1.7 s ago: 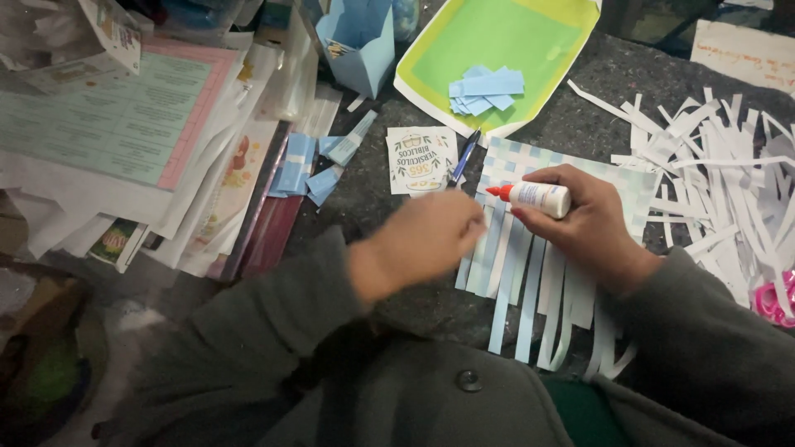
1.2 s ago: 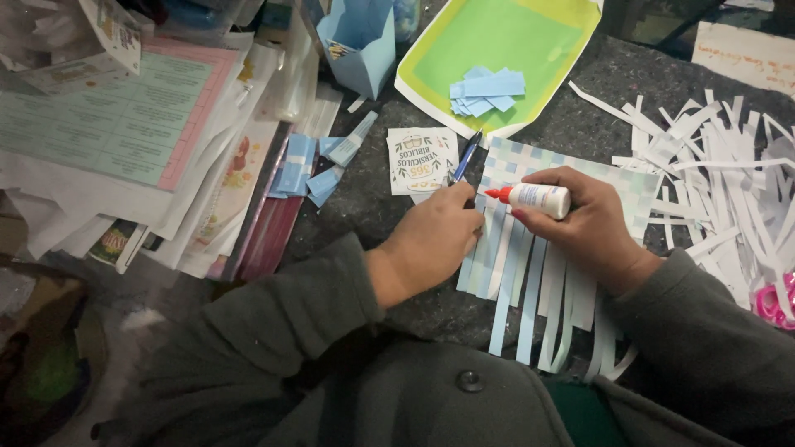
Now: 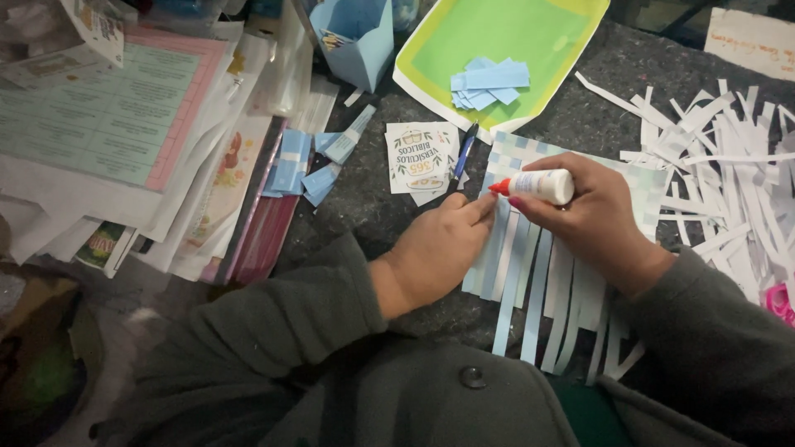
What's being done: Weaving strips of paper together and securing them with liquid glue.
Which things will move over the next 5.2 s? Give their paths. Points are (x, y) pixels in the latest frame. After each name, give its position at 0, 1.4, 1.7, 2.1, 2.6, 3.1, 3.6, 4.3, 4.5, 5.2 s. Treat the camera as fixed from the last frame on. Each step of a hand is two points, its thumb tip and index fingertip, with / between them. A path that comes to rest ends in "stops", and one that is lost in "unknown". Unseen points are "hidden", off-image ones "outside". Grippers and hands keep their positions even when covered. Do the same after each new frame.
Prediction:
white glue bottle with red cap: (535, 185) (528, 182) (529, 182) (537, 176) (561, 155) (565, 152) (625, 141) (577, 171) (562, 177) (542, 195)
left hand: (482, 237)/(484, 225) (481, 240)/(487, 220) (478, 239)/(489, 218) (482, 237)/(487, 221) (477, 236)/(490, 208) (479, 231)/(480, 197) (480, 227)/(479, 212) (471, 229)/(484, 226) (469, 213)/(483, 206) (477, 197)/(476, 190)
right hand: (518, 204)/(527, 176) (510, 198)/(515, 179) (511, 196)/(516, 180) (521, 191)/(524, 173) (553, 165)/(556, 152) (556, 161)/(557, 148) (615, 157)/(610, 142) (568, 183)/(567, 172) (555, 188)/(554, 175) (535, 212)/(534, 186)

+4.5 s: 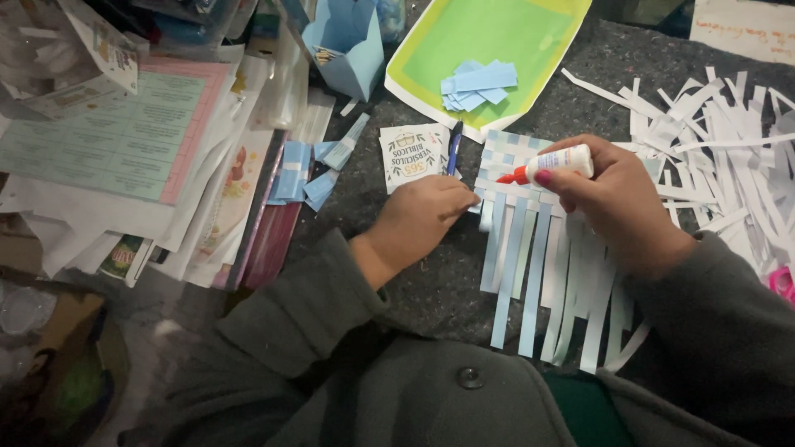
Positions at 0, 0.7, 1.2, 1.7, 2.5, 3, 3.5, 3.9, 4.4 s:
white glue bottle with red cap: (550, 166) (533, 186) (523, 195) (522, 195) (531, 192) (524, 195) (570, 163) (573, 160) (595, 141)
left hand: (463, 207)/(475, 199) (470, 191)/(469, 184) (469, 182)/(467, 179) (469, 184)/(466, 179) (466, 178)/(463, 176) (467, 181)/(464, 178) (473, 208)/(473, 197) (472, 223)/(476, 212) (465, 227)/(473, 221)
right hand: (543, 177)/(543, 165) (526, 203)/(525, 178) (514, 214)/(510, 181) (515, 214)/(509, 182) (522, 213)/(520, 179) (516, 215)/(513, 183) (562, 178)/(564, 158) (566, 170)/(566, 154) (585, 165)/(596, 126)

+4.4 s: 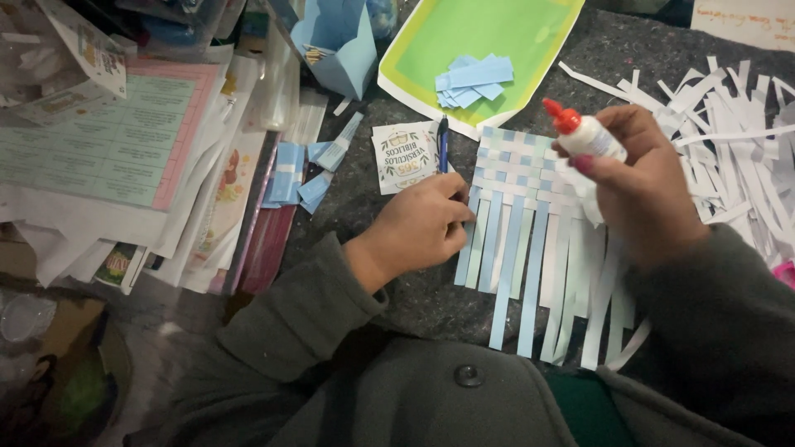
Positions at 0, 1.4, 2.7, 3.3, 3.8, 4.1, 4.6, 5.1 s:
white glue bottle with red cap: (588, 138) (622, 83) stops
left hand: (460, 227)/(467, 221) (465, 234)/(502, 222) (487, 243)/(491, 237) (484, 246)/(490, 238) (472, 228)/(478, 205) (468, 233)/(466, 183) (470, 229)/(466, 179) (468, 227)/(464, 175)
right hand: (578, 162)/(588, 121) (620, 122)/(673, 69) (510, 208)/(510, 192) (506, 203)/(478, 185) (506, 206)/(472, 179) (514, 201)/(476, 178) (615, 198)/(603, 161) (617, 257)/(646, 186)

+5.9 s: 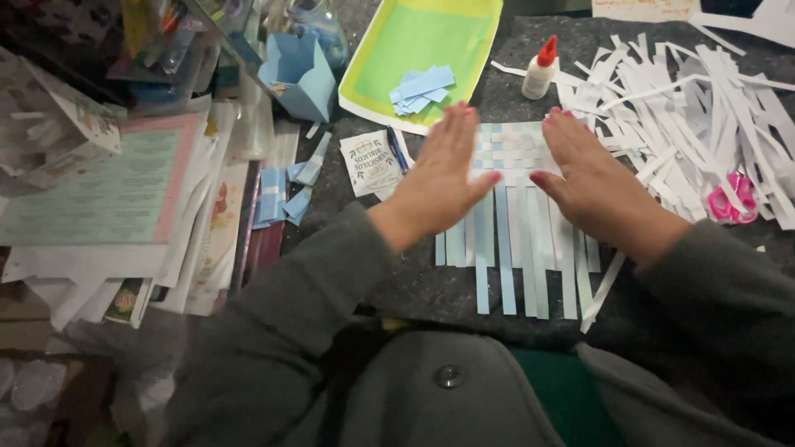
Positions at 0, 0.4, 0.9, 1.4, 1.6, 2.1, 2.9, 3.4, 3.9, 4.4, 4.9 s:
blue, green and white woven paper mat: (515, 195) (515, 195) (515, 195) (515, 195) (515, 195) (515, 195) (515, 195) (497, 195) (475, 196) (439, 201) (439, 201)
left hand: (496, 174)/(468, 108) (522, 198)/(478, 128) (522, 199)/(473, 128) (473, 152)/(454, 97) (495, 203)/(491, 142) (497, 209)/(484, 147) (492, 237)/(483, 168) (525, 216)/(508, 144) (548, 226)/(534, 152) (481, 184)/(476, 144) (479, 180)/(447, 118)
right hand: (534, 176)/(550, 123) (511, 175)/(530, 125) (506, 180)/(526, 123) (522, 166)/(540, 109) (514, 185)/(519, 127) (505, 195)/(508, 135) (518, 273)/(516, 202) (662, 219)/(678, 162) (659, 252)/(661, 204) (648, 265)/(640, 217) (669, 243)/(668, 188)

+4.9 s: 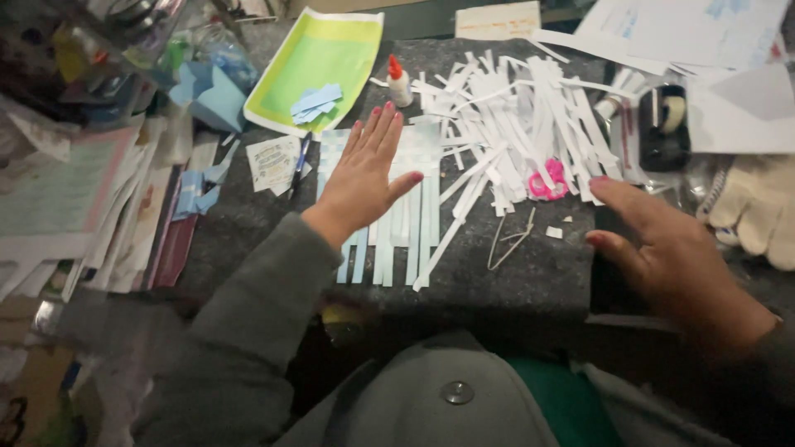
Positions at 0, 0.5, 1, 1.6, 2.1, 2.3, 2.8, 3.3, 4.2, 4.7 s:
blue, green and white woven paper mat: (379, 186) (379, 186) (379, 186) (485, 201) stops
left hand: (422, 175)/(396, 113) (434, 264)/(395, 201) (396, 218)/(392, 198) (411, 210)/(409, 207) (392, 196)/(382, 199) (419, 155)/(425, 143) (401, 182)/(411, 163) (457, 252)/(452, 246) (473, 249)/(473, 242) (473, 253)/(468, 247)
right hand: (589, 242)/(594, 190) (568, 236)/(560, 203) (574, 202)/(568, 189) (557, 203)/(563, 186) (586, 186)/(592, 173) (553, 165)/(547, 141) (616, 135)/(609, 105) (641, 174)/(660, 170) (595, 223)/(575, 218) (624, 215)/(618, 206)

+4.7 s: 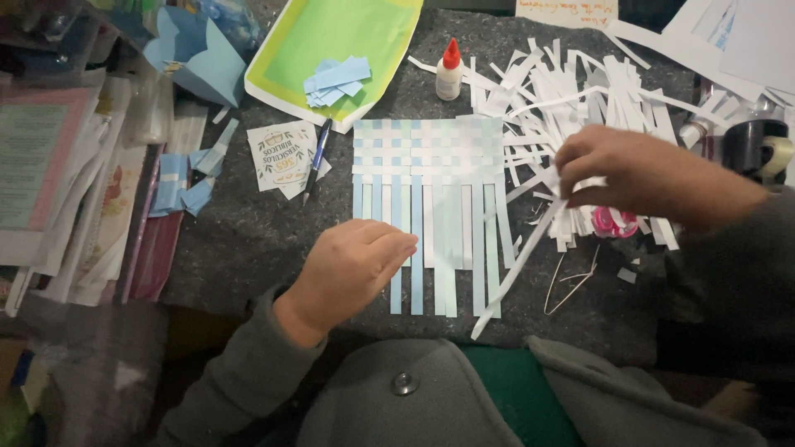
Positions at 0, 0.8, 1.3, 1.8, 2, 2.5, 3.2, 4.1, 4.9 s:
white paper strip: (564, 173) (626, 147) (516, 178) (508, 174) (534, 143) (611, 86) (630, 125) (621, 145) (746, 69)
long white paper strip: (519, 261) (519, 261) (519, 261) (519, 261) (519, 261) (519, 261) (519, 261) (577, 243) (579, 78)
left hand: (414, 252)/(411, 245) (488, 237)/(473, 200) (442, 219)/(449, 219) (412, 197)/(406, 205) (423, 161)/(421, 168) (522, 12)/(511, 18) (572, 65)/(562, 57) (583, 242)/(550, 252) (594, 89)/(578, 78)
right hand: (573, 206)/(567, 198) (676, 100)/(657, 116) (609, 129)/(592, 145) (619, 144)/(598, 159) (662, 119)/(630, 139) (758, 87)/(746, 98) (662, 150)/(671, 156) (625, 152)/(638, 160) (695, 109)/(684, 110)

